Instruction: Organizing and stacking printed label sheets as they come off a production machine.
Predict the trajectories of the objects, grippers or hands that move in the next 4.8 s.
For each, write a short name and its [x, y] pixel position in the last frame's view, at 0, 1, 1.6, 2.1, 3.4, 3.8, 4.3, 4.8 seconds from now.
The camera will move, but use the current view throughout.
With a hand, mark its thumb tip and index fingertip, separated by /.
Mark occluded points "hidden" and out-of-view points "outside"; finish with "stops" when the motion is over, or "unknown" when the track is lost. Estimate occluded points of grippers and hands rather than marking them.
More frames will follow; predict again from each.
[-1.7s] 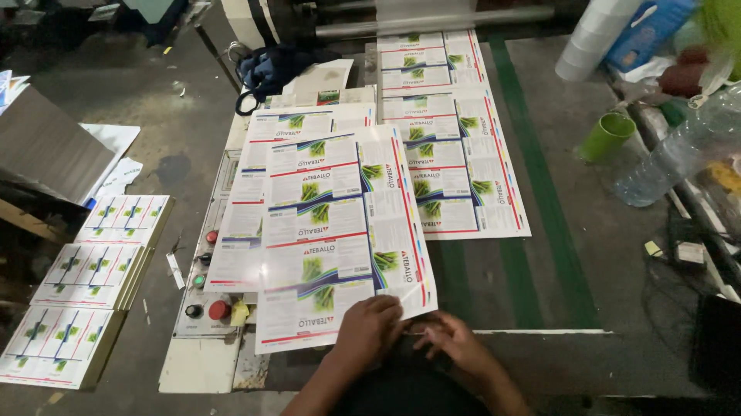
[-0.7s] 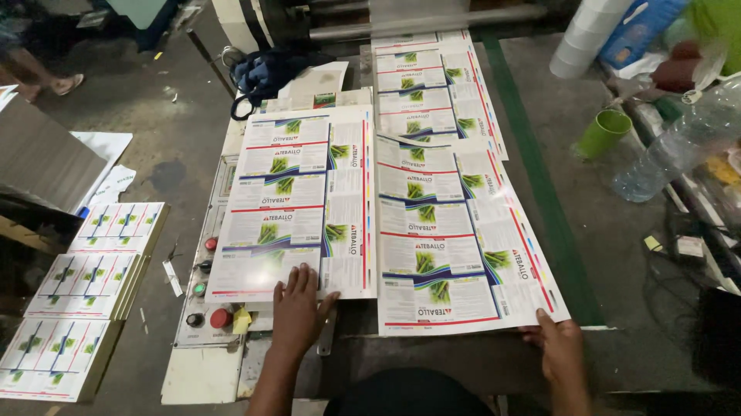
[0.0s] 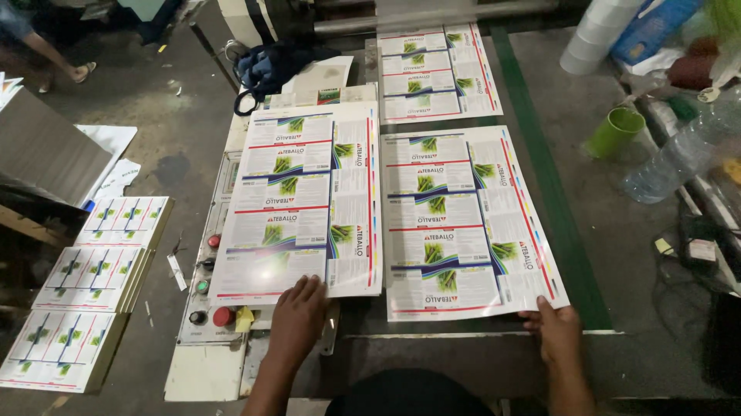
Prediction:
printed label sheet: [465, 220] [447, 128] [442, 100] [440, 72] [417, 23] [417, 23] hidden hidden
printed label sheet: [301, 202] [301, 205] [304, 202] [348, 153] [423, 78] [402, 8] stops
printed label sheet: hidden [239, 231] [239, 231] [239, 231] [239, 231] [287, 184] [359, 194] [459, 179]
left hand: [326, 303]/[321, 284] [332, 288]/[329, 283] [349, 281]/[346, 270] [379, 234]/[377, 224] [342, 304]/[334, 283] [306, 274]/[305, 260] [428, 289]/[425, 271] [347, 301]/[329, 273]
right hand: [540, 297]/[536, 291] [448, 195]/[465, 177] [421, 236]/[423, 219] [451, 127]/[468, 112] [477, 183]/[478, 178] [471, 180]/[470, 177] [447, 264]/[442, 258] [529, 264]/[531, 260]

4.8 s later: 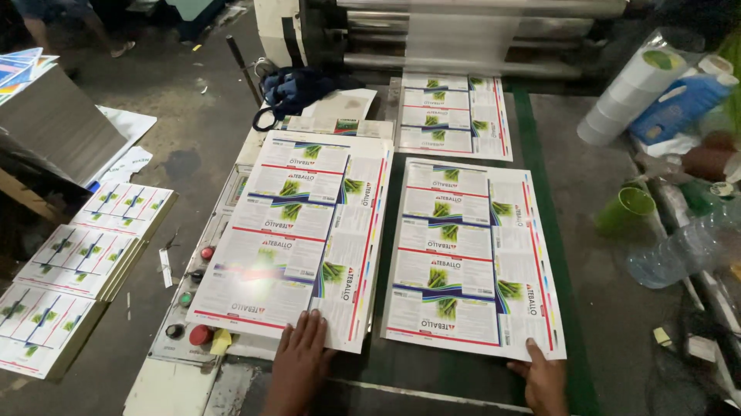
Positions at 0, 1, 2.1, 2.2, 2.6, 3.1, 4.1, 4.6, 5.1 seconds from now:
printed label sheet: [472, 252] [458, 184] [458, 184] [458, 184] [458, 184] [458, 184] hidden hidden hidden
printed label sheet: [301, 231] [328, 246] [470, 283] [466, 275] [460, 231] [469, 123] stops
printed label sheet: hidden [228, 254] [299, 240] [302, 242] [293, 240] [346, 287] [487, 309] [471, 262] [454, 148]
printed label sheet: hidden hidden hidden hidden hidden [241, 236] [241, 236] [308, 237] [365, 256]
left hand: [334, 353]/[320, 319] [379, 346]/[377, 334] [306, 350]/[306, 332] [303, 347]/[306, 333] [297, 339]/[298, 325] [411, 380]/[407, 367] [319, 347]/[315, 322] [308, 343]/[311, 326] unknown
right hand: [529, 340]/[531, 334] [433, 341]/[427, 329] [536, 382]/[532, 377] [525, 370]/[521, 364] [513, 312]/[510, 307] [429, 374]/[423, 359] outside/[553, 414] [512, 351]/[508, 345] [486, 365]/[481, 352]

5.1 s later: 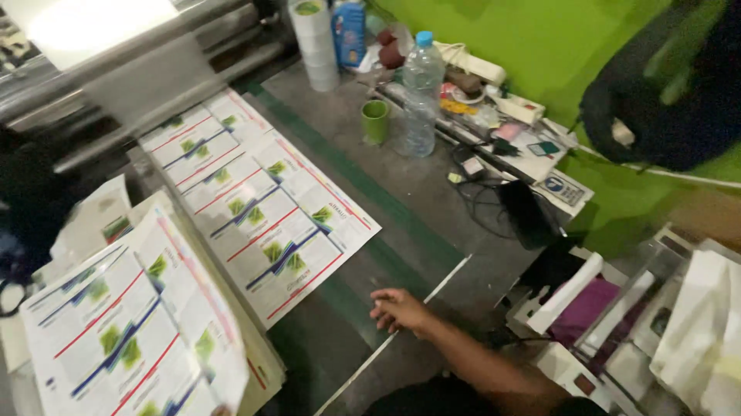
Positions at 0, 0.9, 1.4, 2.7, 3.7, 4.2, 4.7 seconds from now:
printed label sheet: [212, 326] [312, 274] [339, 270] [150, 192] stops
printed label sheet: hidden [122, 380] [122, 380] outside [331, 282] [271, 273] [167, 188]
right hand: [376, 303]/[371, 298] [411, 290]/[409, 290] [442, 288]/[441, 283] [335, 360]/[323, 353] [447, 290]/[443, 279] [384, 277]/[382, 274] [354, 277]/[352, 273]

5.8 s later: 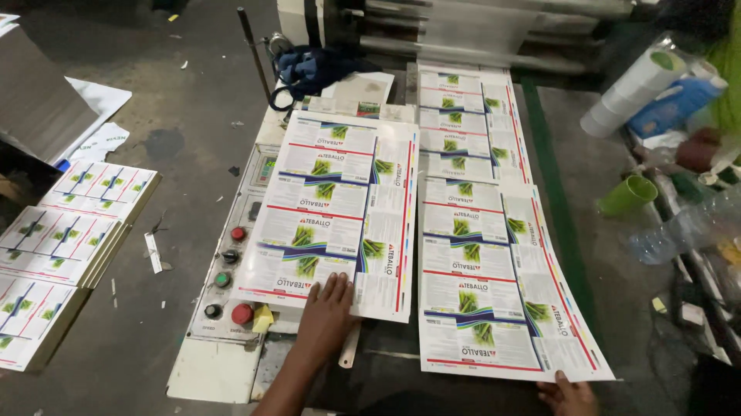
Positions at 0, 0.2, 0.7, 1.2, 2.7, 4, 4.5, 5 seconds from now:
printed label sheet: [498, 275] [497, 270] [506, 235] [561, 118] [561, 118] [561, 118] hidden hidden
printed label sheet: [333, 210] [336, 208] [351, 213] [406, 264] [513, 266] [634, 172] stops
printed label sheet: hidden hidden hidden [294, 205] [354, 219] [455, 272] [493, 289] [486, 274]
left hand: [359, 321]/[349, 281] [349, 310]/[348, 291] [343, 310]/[344, 296] [423, 355]/[424, 341] [370, 309]/[372, 297] [396, 329]/[390, 306] [371, 317]/[371, 302] [377, 305]/[374, 302]
right hand: [557, 373]/[559, 361] [554, 371]/[552, 365] [523, 316]/[520, 313] [455, 353]/[449, 340] [536, 362]/[533, 355] [523, 366]/[519, 360] [552, 391]/[548, 385] [540, 374]/[537, 367]

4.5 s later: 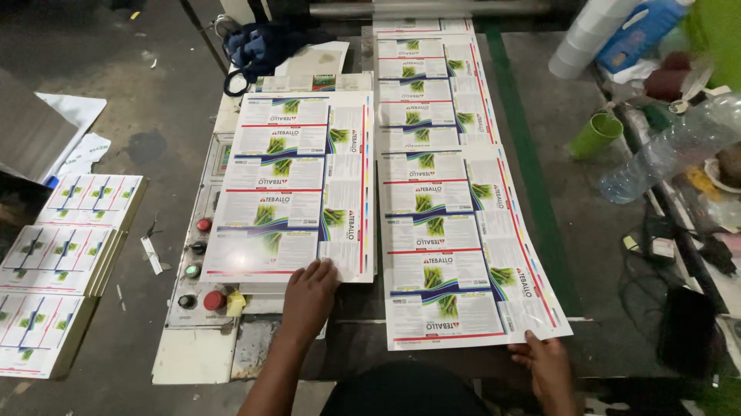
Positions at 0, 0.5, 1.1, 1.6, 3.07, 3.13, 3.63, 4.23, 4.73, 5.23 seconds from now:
printed label sheet: [463, 243] [455, 229] [445, 171] [441, 135] [419, 16] [419, 16] [419, 16] [419, 16] hidden hidden
printed label sheet: [295, 185] [296, 189] [291, 202] [313, 214] [429, 192] [439, 189] [444, 147] [421, 82] stops
printed label sheet: hidden hidden hidden [224, 183] [224, 183] [224, 183] [224, 183] [303, 133] [320, 233] [454, 209]
left hand: [335, 285]/[334, 271] [330, 272]/[326, 269] [337, 299]/[338, 286] [358, 309]/[358, 297] [349, 279]/[330, 250] [350, 287]/[325, 249] [337, 284]/[331, 269] [323, 251]/[320, 244] [416, 307]/[408, 301] [348, 286]/[326, 251]
right hand: [528, 332]/[526, 327] [515, 318]/[514, 312] [494, 262]/[496, 256] [457, 202]/[474, 184] [499, 270]/[496, 264] [505, 267]/[504, 260] [497, 228]/[494, 224] [474, 236]/[471, 228] [438, 279]/[429, 274] [534, 268]/[531, 249]

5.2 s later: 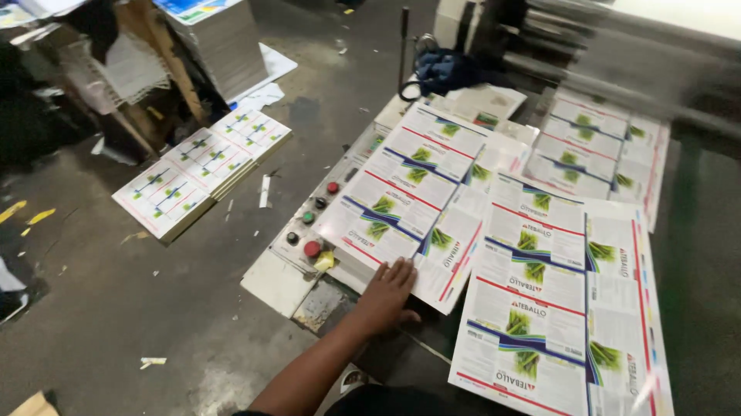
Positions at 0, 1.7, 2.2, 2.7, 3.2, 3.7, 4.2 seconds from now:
printed label sheet: [562, 300] [600, 161] [600, 161] [600, 161] [600, 161] [600, 161] hidden
printed label sheet: [419, 199] [442, 270] [593, 298] [603, 257] [646, 203] stops
printed label sheet: hidden [398, 190] [398, 190] [421, 196] [427, 202] [465, 268] [555, 312]
left hand: [414, 313]/[411, 272] [469, 363]/[467, 345] [410, 306]/[409, 274] [402, 287]/[408, 280] [425, 289]/[426, 279] [469, 364]/[470, 351] [414, 307]/[412, 270]

